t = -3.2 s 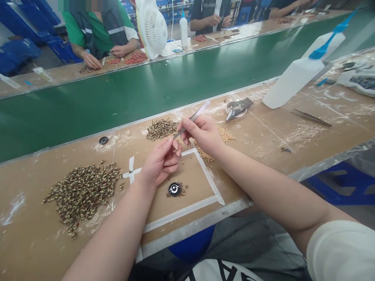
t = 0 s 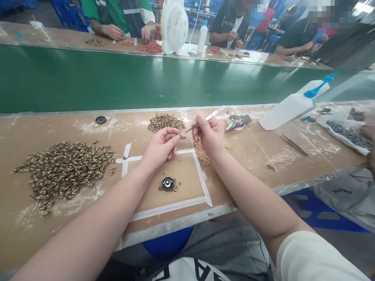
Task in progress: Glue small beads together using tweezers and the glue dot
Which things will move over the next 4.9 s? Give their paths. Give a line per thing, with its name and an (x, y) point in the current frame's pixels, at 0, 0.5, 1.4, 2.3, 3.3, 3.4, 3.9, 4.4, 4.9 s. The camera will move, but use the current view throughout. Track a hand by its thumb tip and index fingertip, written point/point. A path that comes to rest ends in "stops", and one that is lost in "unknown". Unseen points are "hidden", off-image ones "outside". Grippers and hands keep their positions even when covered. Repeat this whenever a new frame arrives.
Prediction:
metal tweezers: (204, 119) (205, 119) (195, 123) (194, 124) (206, 116) (201, 120) (199, 123) stops
small bronze bead: (180, 135) (185, 139) (185, 144) (184, 145) hidden hidden hidden hidden hidden
left hand: (182, 136)/(180, 134) (185, 139)/(186, 140) (188, 146)/(183, 136) (187, 145)/(179, 137) (170, 141)/(167, 139) (166, 139)/(165, 136) (177, 135)/(174, 135) (183, 134)/(183, 139) (183, 135)/(179, 141)
right hand: (198, 111)/(193, 126) (201, 109)/(195, 127) (187, 118)/(188, 134) (185, 119)/(187, 134) (196, 112)/(202, 126) (194, 118)/(201, 130) (191, 120)/(198, 131) (189, 121)/(185, 131) (193, 119)/(186, 131)

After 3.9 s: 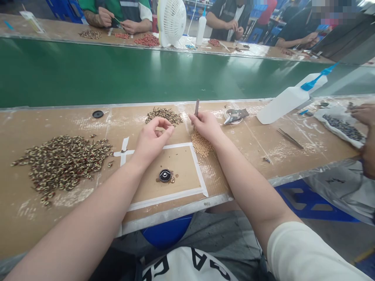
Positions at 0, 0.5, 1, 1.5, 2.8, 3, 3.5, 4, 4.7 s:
left hand: (173, 128)/(171, 128) (179, 127)/(179, 133) (179, 127)/(176, 134) (180, 128)/(177, 132) (178, 127)/(168, 136) (179, 127)/(170, 136) (180, 127)/(171, 137) stops
right hand: (187, 113)/(195, 125) (184, 113)/(181, 124) (187, 111)/(182, 123) (189, 111)/(183, 124) (190, 108)/(182, 121) (191, 108)/(182, 120) (190, 108)/(182, 122) (188, 108)/(182, 122) (185, 110)/(181, 125)

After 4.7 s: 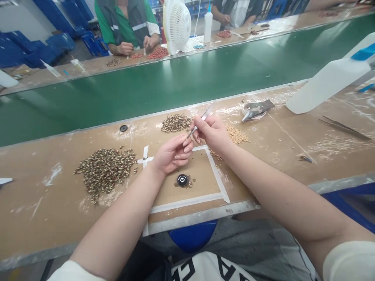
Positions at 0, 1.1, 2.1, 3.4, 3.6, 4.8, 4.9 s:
metal tweezers: (199, 123) (196, 128) (189, 136) (180, 159) stops
left hand: (191, 135)/(185, 145) (142, 160)/(144, 166) (148, 158)/(152, 162) (189, 133)/(184, 132) (189, 132)/(185, 129) (189, 132)/(188, 128) (191, 133)/(188, 130)
right hand: (193, 115)/(192, 130) (188, 123)/(189, 137) (178, 137)/(184, 147) (169, 166)/(180, 171) (169, 167)/(181, 171) stops

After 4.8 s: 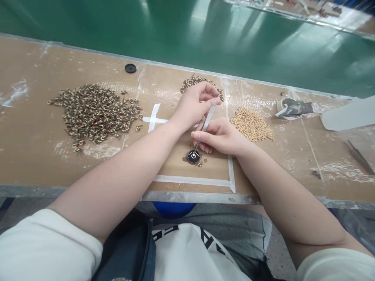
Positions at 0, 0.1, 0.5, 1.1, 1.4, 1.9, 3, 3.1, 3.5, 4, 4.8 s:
metal tweezers: (204, 129) (204, 128) (269, 82) (245, 90) (245, 91) (254, 86) (260, 83) (260, 83) (262, 83) (248, 91) (241, 96)
left hand: (218, 101)/(219, 96) (220, 103)/(218, 99) (222, 102)/(222, 100) (223, 100)/(219, 98) (225, 99)/(218, 96) (225, 98)/(218, 96) (225, 96)/(222, 93) (225, 96)/(223, 92) (214, 103)/(213, 101) (210, 88)/(208, 88) (217, 92)/(215, 93)
right hand: (189, 140)/(197, 146) (191, 137)/(198, 145) (267, 66)/(246, 90) (254, 68)/(236, 91) (252, 69)/(235, 91) (253, 68)/(235, 91) (253, 69)/(235, 90) (254, 68)/(237, 89) (250, 76)/(244, 96) (240, 90)/(245, 105) (232, 94)/(241, 108)

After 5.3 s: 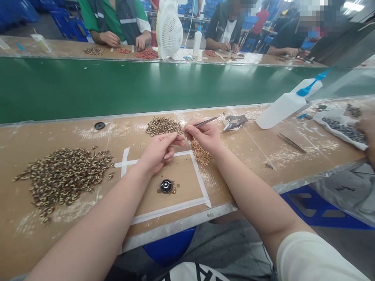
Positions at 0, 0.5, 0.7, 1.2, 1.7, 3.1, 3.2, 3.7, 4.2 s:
metal tweezers: (197, 126) (200, 120) (200, 120) (199, 121) (194, 128) (174, 158) (173, 162) stops
small bronze bead: (178, 134) (181, 134) (182, 136) (182, 137) (165, 136) hidden hidden hidden hidden
left hand: (180, 132)/(183, 141) (183, 135)/(183, 142) (186, 136)/(183, 144) (186, 137)/(183, 145) (165, 137)/(164, 143) (153, 144)/(152, 144) (166, 132)/(162, 132) (165, 125)/(161, 126) (170, 128)/(168, 125)
right hand: (186, 126)/(184, 134) (194, 116)/(187, 128) (195, 116)/(188, 128) (194, 117)/(188, 129) (191, 120)/(186, 133) (165, 170)/(168, 174) (165, 173)/(169, 177) (165, 177)/(171, 179) (163, 177)/(171, 180)

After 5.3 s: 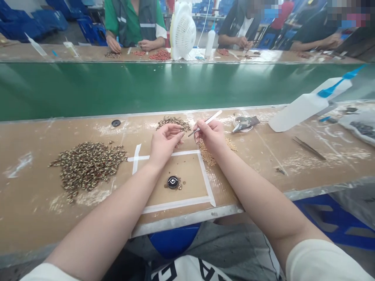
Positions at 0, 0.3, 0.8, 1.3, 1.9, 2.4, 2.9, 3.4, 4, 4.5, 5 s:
left hand: (185, 133)/(181, 128) (187, 135)/(182, 129) (188, 136)/(182, 130) (187, 136)/(180, 131) (187, 136)/(175, 133) (186, 134)/(175, 134) (180, 141)/(182, 138) (184, 134)/(183, 133) (187, 131)/(189, 135) (190, 132)/(187, 140) (194, 135)/(189, 144)
right hand: (196, 120)/(194, 131) (198, 115)/(195, 127) (197, 116)/(194, 126) (196, 117)/(194, 128) (196, 117)/(193, 129) (204, 111)/(197, 123) (201, 120)/(206, 130) (199, 122)/(204, 131) (194, 126)/(191, 133) (201, 117)/(195, 129) (202, 116)/(195, 128)

